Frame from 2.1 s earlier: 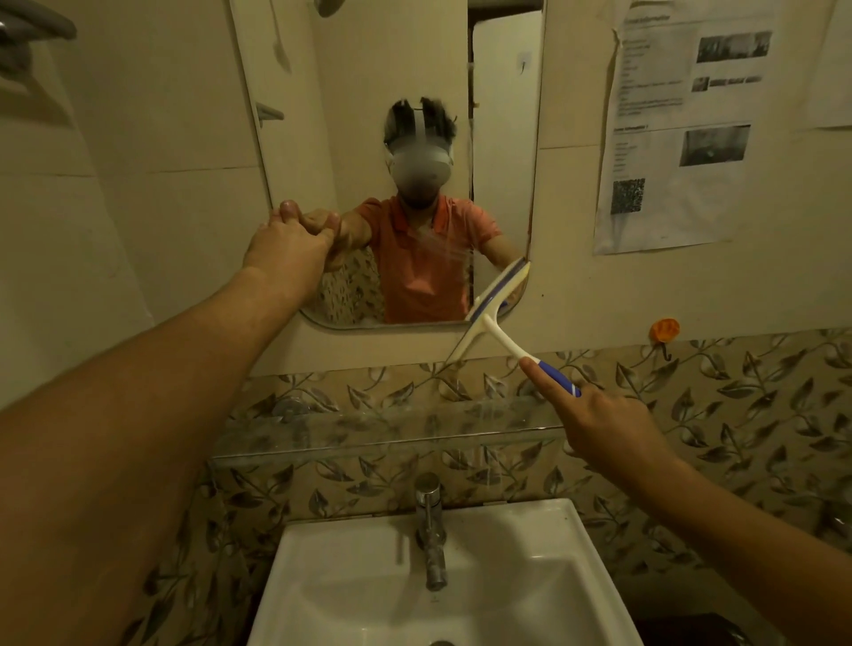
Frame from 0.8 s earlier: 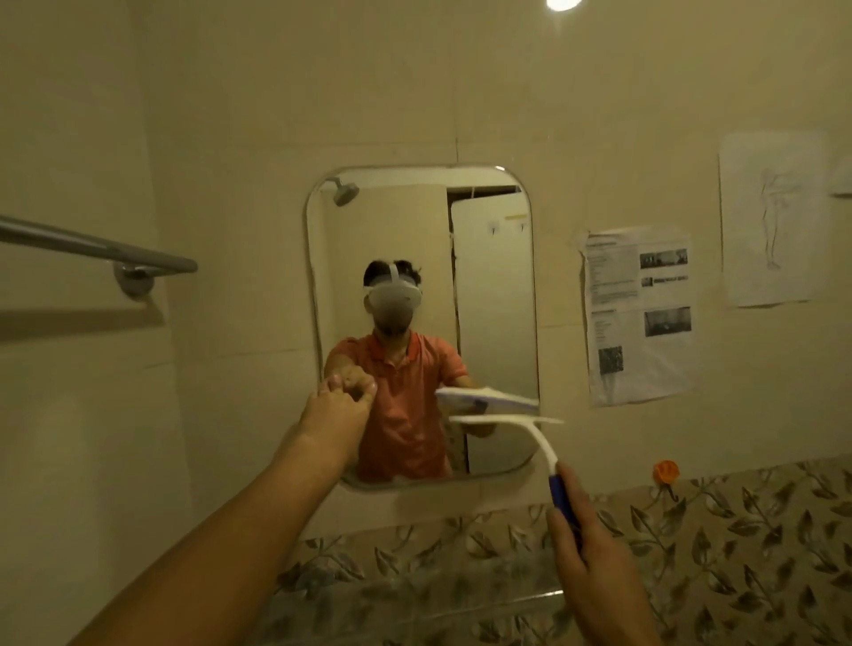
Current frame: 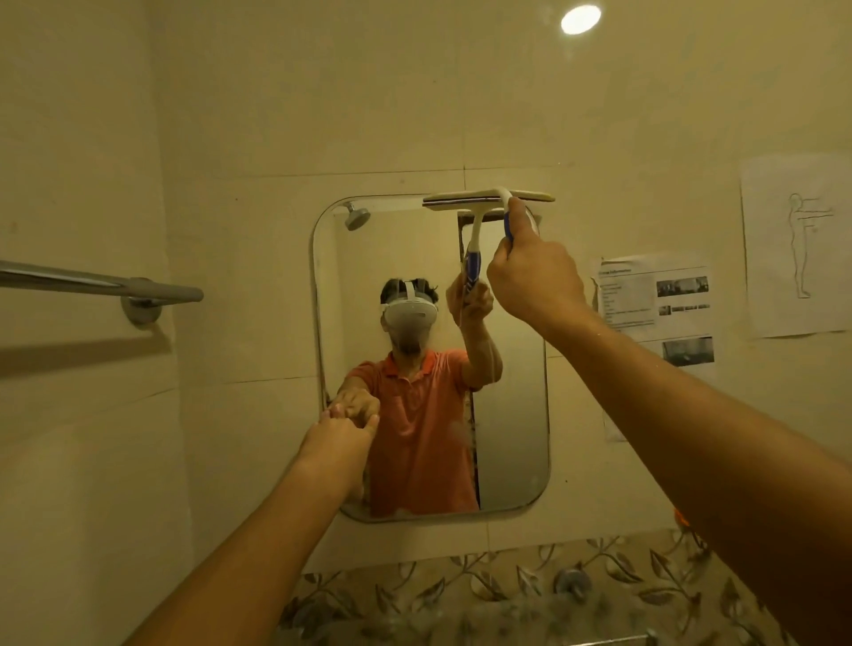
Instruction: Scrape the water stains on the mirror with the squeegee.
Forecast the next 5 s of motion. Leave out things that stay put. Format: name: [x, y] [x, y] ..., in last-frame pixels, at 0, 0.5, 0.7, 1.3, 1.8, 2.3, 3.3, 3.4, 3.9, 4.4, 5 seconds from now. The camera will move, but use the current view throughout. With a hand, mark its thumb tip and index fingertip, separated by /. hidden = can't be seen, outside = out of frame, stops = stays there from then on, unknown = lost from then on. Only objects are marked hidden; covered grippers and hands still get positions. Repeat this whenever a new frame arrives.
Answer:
white and blue squeegee: [507, 204] [506, 258] [503, 286] [510, 383] [508, 455] [513, 520] [429, 206] [428, 211] [432, 284] [446, 399] [454, 499]
left hand: [356, 485]/[378, 407] [360, 486]/[378, 408] [357, 483]/[377, 410] [357, 490]/[373, 404] [356, 490]/[372, 408] [356, 492]/[371, 411] [350, 490]/[369, 413] [349, 490]/[368, 414] [344, 494]/[367, 413] [345, 490]/[361, 431] [334, 488]/[353, 403]
right hand: [508, 244]/[518, 190] [498, 304]/[520, 250] [500, 339]/[518, 284] [511, 448]/[529, 389] [512, 530]/[531, 467] [516, 599]/[538, 530] [430, 257]/[440, 191] [429, 269]/[441, 201] [425, 346]/[444, 281] [445, 466]/[462, 397] [460, 578]/[478, 503]

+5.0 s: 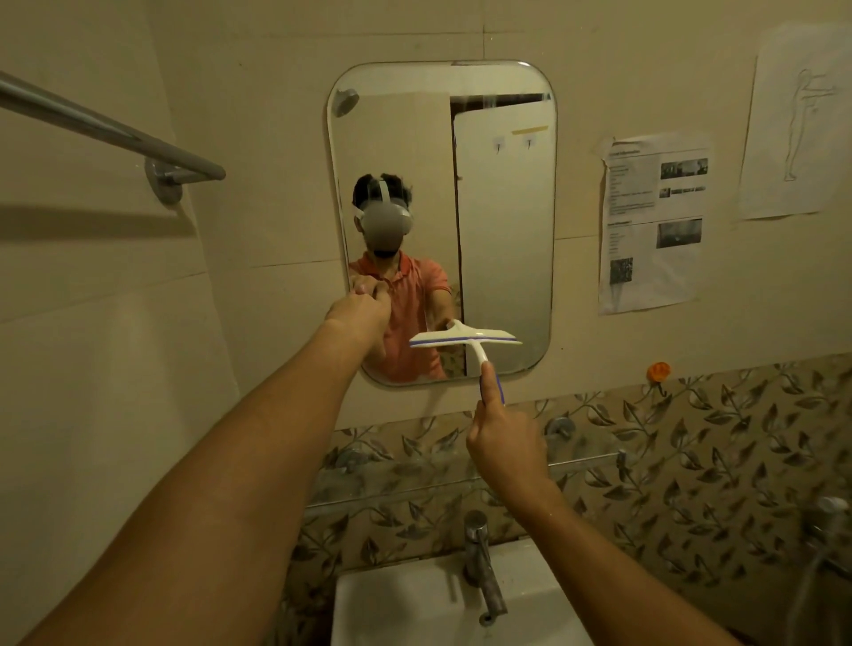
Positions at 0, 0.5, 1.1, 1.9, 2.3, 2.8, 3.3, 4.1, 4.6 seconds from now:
white and blue squeegee: [479, 353] [492, 371] [414, 69] [409, 124] [415, 204] [421, 280] [428, 351] [442, 331] [373, 147]
left hand: [370, 353]/[378, 282] [369, 350]/[379, 283] [367, 346]/[372, 307] [371, 343]/[373, 294] [356, 360]/[366, 314] [344, 408]/[356, 356] [370, 457]/[368, 400] [361, 456]/[348, 401] [350, 446]/[331, 379]
right hand: [485, 411]/[500, 354] [498, 410]/[503, 361] [416, 122]/[422, 55] [406, 199]/[424, 117] [412, 267]/[430, 200] [422, 350]/[440, 285] [436, 416]/[448, 357] [446, 371]/[454, 317] [375, 211]/[384, 146]

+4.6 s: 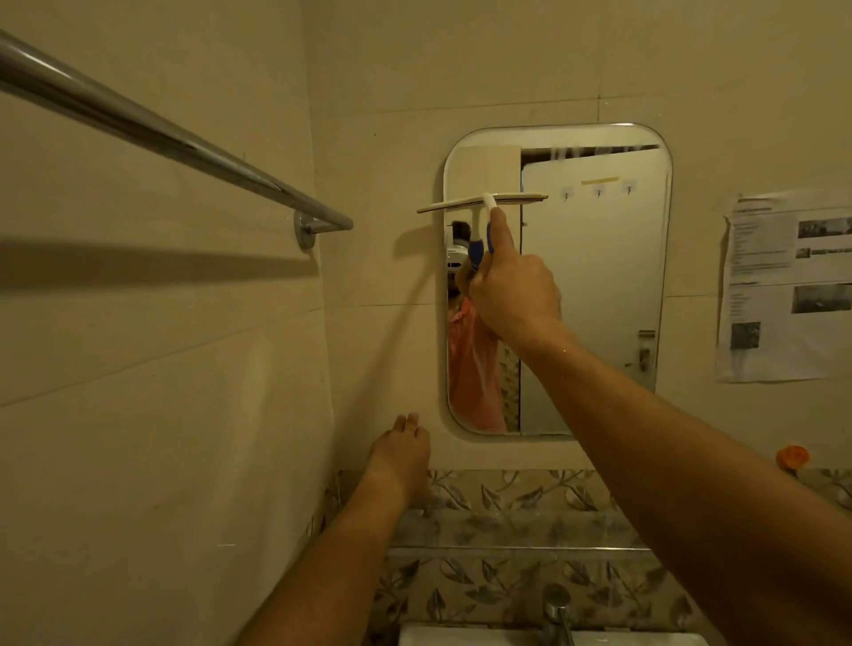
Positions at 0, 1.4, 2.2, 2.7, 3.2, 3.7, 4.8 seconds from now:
white and blue squeegee: [491, 206] [488, 303] [499, 425] [520, 462] [494, 419] [483, 421] [535, 140]
left hand: [434, 491]/[420, 419] [460, 243]/[471, 205] [461, 248]/[475, 194] [467, 250]/[476, 198] [472, 247]/[472, 208] [467, 248]/[473, 203] [407, 208]/[412, 158]
right hand: [487, 264]/[502, 205] [486, 376]/[511, 310] [505, 509]/[524, 445] [532, 539]/[551, 471] [505, 495]/[523, 434] [512, 505]/[510, 447] [525, 192]/[546, 138]

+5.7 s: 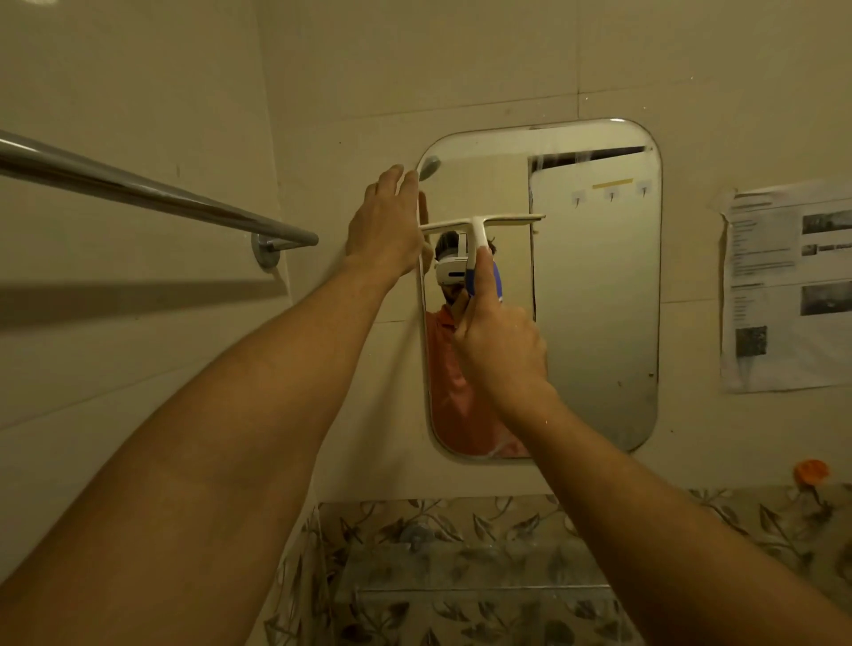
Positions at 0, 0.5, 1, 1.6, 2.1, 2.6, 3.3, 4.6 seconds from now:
white and blue squeegee: [479, 236] [490, 344] [502, 451] [573, 389] [521, 125] [509, 149] [668, 142] [662, 392]
left hand: [411, 229]/[408, 163] [439, 260]/[445, 216] [440, 286]/[446, 240] [446, 281]/[448, 237] [446, 284]/[449, 235] [439, 289]/[449, 237] [437, 289]/[450, 237] [455, 320]/[447, 246]
right hand: [467, 307]/[495, 242] [482, 431]/[509, 361] [497, 549]/[527, 481] [568, 486]/[582, 415] [548, 176]/[545, 119] [554, 195]/[535, 142] [711, 200]/[709, 138] [660, 477]/[698, 421]

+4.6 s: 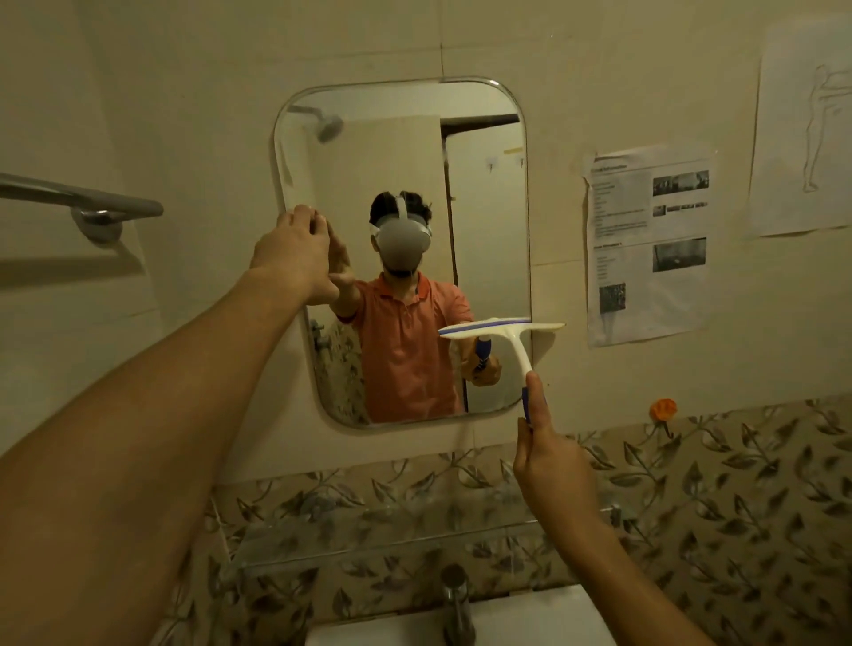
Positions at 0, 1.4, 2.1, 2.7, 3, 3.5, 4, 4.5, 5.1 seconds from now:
white and blue squeegee: [519, 350] [426, 75] [426, 191] [446, 357] [451, 416] [463, 461] [441, 311] [382, 145] [394, 262]
left hand: [327, 290]/[315, 213] [333, 287]/[316, 211] [330, 288]/[316, 215] [330, 287]/[314, 219] [337, 292]/[314, 217] [333, 290]/[316, 219] [320, 275]/[315, 219] [308, 276]/[305, 184] [314, 276]/[304, 180]
right hand: [519, 428]/[544, 374] [430, 124]/[440, 51] [417, 258]/[444, 193] [449, 433]/[468, 374] [454, 498]/[475, 440] [463, 542]/[485, 481] [440, 384]/[459, 322] [383, 201]/[395, 134] [391, 336]/[412, 271]

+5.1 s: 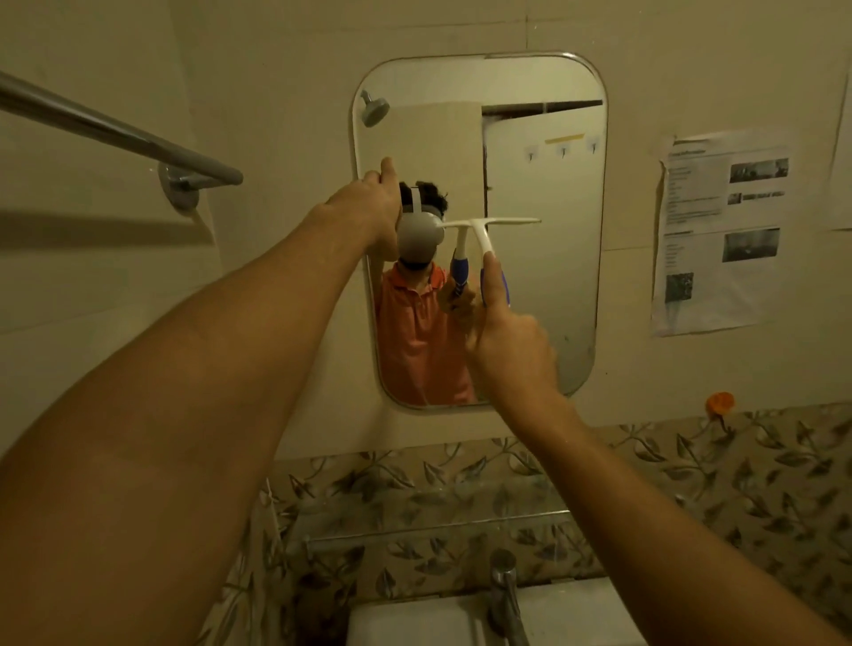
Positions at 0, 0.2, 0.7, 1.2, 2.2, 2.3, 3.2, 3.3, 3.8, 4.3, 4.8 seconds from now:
white and blue squeegee: [483, 238] [482, 288] [469, 390] [479, 447] [427, 264] [427, 279] [435, 417] [439, 425] [485, 444] [524, 339] [484, 116]
left hand: [388, 252]/[383, 154] [392, 258]/[384, 160] [396, 262]/[384, 168] [400, 259]/[385, 168] [388, 222]/[381, 155] [387, 225]/[381, 154] [387, 237]/[382, 162] [386, 239]/[381, 163] [385, 239]/[382, 160] [368, 235]/[354, 155] [370, 292]/[349, 231]
right hand: [474, 314]/[503, 248] [467, 365]/[503, 301] [475, 477]/[499, 413] [483, 527]/[506, 461] [432, 352]/[449, 281] [433, 369]/[448, 300] [455, 514]/[457, 448] [459, 522]/[465, 456] [507, 522]/[524, 457] [537, 415]/[545, 351] [484, 187]/[505, 118]

